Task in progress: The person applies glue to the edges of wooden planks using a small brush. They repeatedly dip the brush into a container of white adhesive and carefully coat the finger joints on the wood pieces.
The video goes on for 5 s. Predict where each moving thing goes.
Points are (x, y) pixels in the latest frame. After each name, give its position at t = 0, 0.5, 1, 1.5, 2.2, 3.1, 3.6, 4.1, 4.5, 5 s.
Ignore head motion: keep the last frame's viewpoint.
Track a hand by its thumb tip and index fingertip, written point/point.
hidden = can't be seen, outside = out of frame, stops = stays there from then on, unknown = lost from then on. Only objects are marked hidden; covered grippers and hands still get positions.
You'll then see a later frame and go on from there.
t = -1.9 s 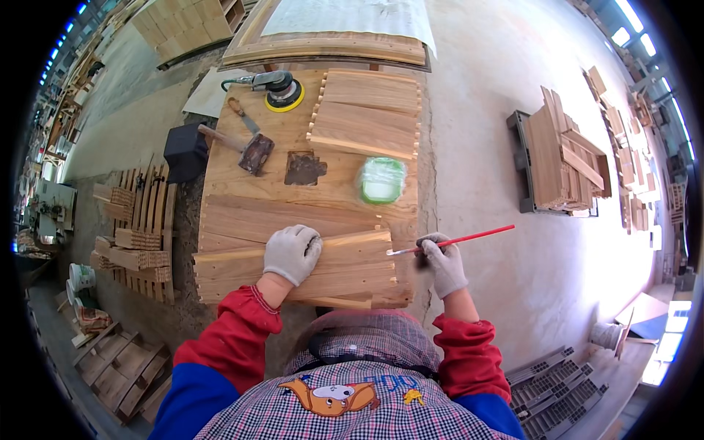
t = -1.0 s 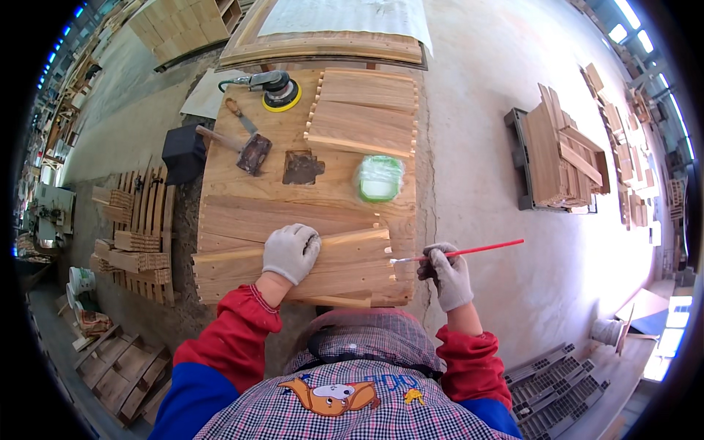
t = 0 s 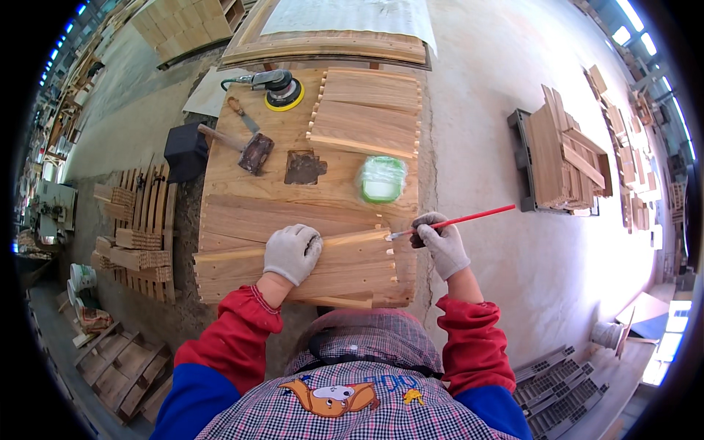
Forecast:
red-handled glue brush: (452, 222) (457, 216) (443, 209) (434, 215) (459, 259) (453, 252) (454, 252) (465, 256) (457, 270) (447, 260)
right hand: (419, 227)/(415, 225) (433, 210)/(428, 203) (409, 199)/(407, 193) (421, 201)/(419, 202) (446, 253)/(443, 252) (426, 251)/(423, 254) (424, 255)/(420, 255) (440, 257)/(436, 256) (431, 269)/(428, 269) (421, 262)/(422, 265)

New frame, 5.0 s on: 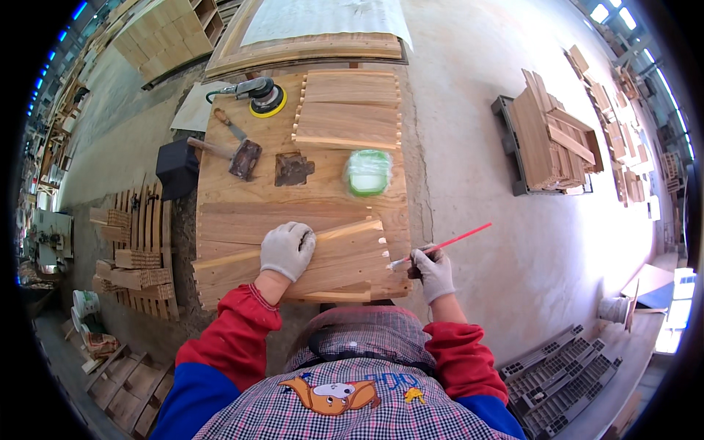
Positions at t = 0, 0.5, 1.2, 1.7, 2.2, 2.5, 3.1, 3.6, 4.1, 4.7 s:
red-handled glue brush: (440, 245) (447, 241) (439, 236) (446, 246) (448, 257) (449, 254) (449, 257) (450, 252) (464, 219) (412, 155)
right hand: (415, 250)/(416, 253) (413, 254)/(414, 255) (411, 247)/(414, 252) (423, 243)/(426, 254) (416, 260)/(418, 264) (416, 262)/(417, 261) (420, 267)/(419, 261) (432, 248)/(434, 254) (443, 193)/(438, 184) (400, 145)/(406, 146)

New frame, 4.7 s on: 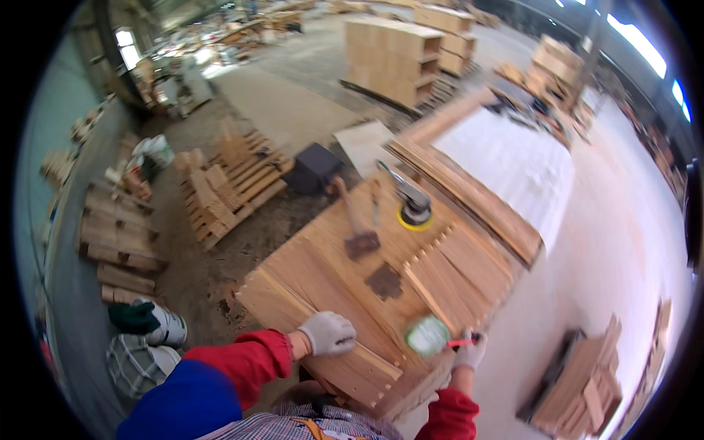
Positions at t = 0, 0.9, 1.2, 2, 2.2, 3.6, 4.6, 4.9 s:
red-handled glue brush: (466, 342) (434, 393) (420, 412) (482, 284) (481, 278) (426, 393) (458, 338) (450, 340)
long finger-jointed wooden plank: (317, 339) (302, 341) stops
short finger-jointed wooden plank: (445, 290) (403, 360) (365, 373) (365, 369) (368, 369) (346, 385) hidden hidden
short finger-jointed wooden plank: (475, 262) (475, 262) (475, 262) (470, 263) (465, 260) (373, 368) (368, 385) (370, 382)
left hand: (352, 343)/(347, 339) (347, 330)/(351, 325) (325, 347)/(322, 338) (366, 363)/(370, 345) (365, 365)/(368, 346) (338, 339)/(343, 320) (374, 372)/(381, 352) (376, 372)/(382, 353)
right hand: (466, 329)/(469, 333) (446, 402)/(451, 394) (415, 396)/(419, 396) (486, 280)/(501, 262) (478, 285)/(492, 264) (430, 379)/(435, 375) (471, 331)/(478, 323) (459, 330)/(465, 322)

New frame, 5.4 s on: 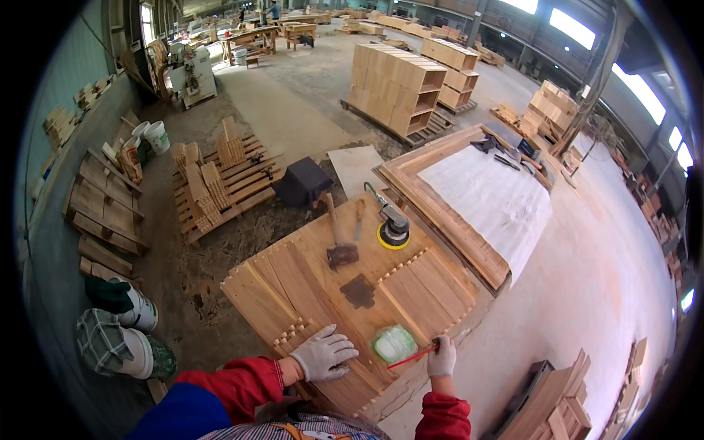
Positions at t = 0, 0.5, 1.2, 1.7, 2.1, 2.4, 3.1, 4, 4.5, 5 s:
red-handled glue brush: (419, 354) (450, 357) (445, 401) (425, 389) (461, 300) (465, 298) (489, 316) (383, 430) (342, 409) (341, 411)
short finger-jointed wooden plank: (416, 304) (427, 322) (398, 353) (342, 370) (332, 368) (331, 366) (332, 368) hidden hidden hidden
short finger-jointed wooden plank: (443, 282) (443, 282) (443, 282) (443, 282) (439, 284) (441, 281) (442, 293) (341, 365) (327, 357) (320, 354)
left hand: (348, 369)/(355, 353) (350, 369)/(356, 354) (347, 325)/(352, 306) (340, 352)/(345, 331) (360, 372)/(363, 356) (360, 372)/(363, 356) (356, 355)/(359, 333) (301, 323)/(303, 300) (294, 315)/(297, 305) (292, 311)/(297, 300)
right hand: (435, 347)/(437, 340) (452, 360)/(460, 360) (444, 384)/(453, 387) (432, 376)/(438, 378) (464, 299)/(474, 293) (470, 295)/(474, 293) (487, 309)/(492, 310) (389, 421)/(405, 417) (347, 409)/(362, 399) (338, 410)/(357, 404)

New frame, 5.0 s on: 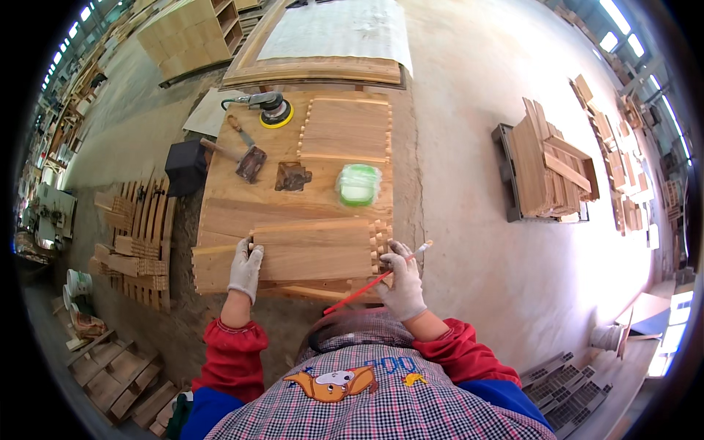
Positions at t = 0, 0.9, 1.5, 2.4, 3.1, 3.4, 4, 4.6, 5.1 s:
red-handled glue brush: (380, 278) (369, 284) (441, 249) (398, 200) (414, 206) (412, 209) (436, 215) (438, 237) (436, 235)
short finger-jointed wooden plank: (313, 252) (300, 256) stops
left hand: (259, 246)/(255, 236) (246, 253)/(244, 243) (251, 243)/(240, 226) (324, 233)/(315, 222) stops
right hand: (377, 281)/(383, 259) (369, 289)/(370, 261) (423, 233)/(422, 227) (375, 194)/(372, 193) (401, 193)/(394, 196) (398, 198)/(393, 200) (416, 206)/(409, 205) (409, 228)/(403, 228) (405, 224)/(400, 223)

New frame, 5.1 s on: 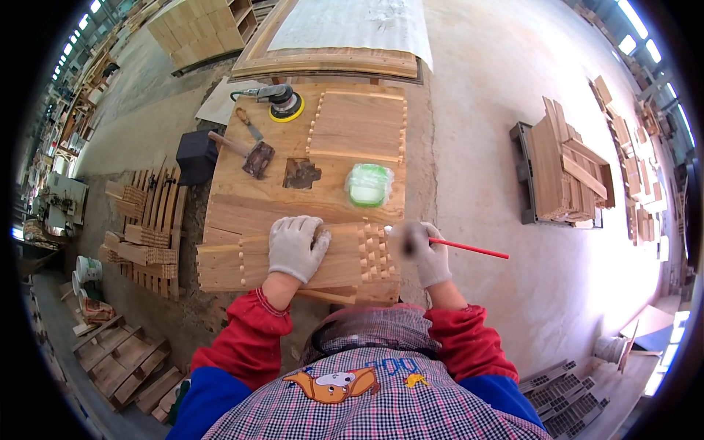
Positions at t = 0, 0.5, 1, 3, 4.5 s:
red-handled glue brush: (447, 243) (447, 244) (449, 244) (449, 255) (453, 273)
right hand: (415, 230)/(410, 228) (419, 232)/(414, 230) (422, 232)/(416, 229) (421, 244)/(415, 244) (422, 261)/(416, 258)

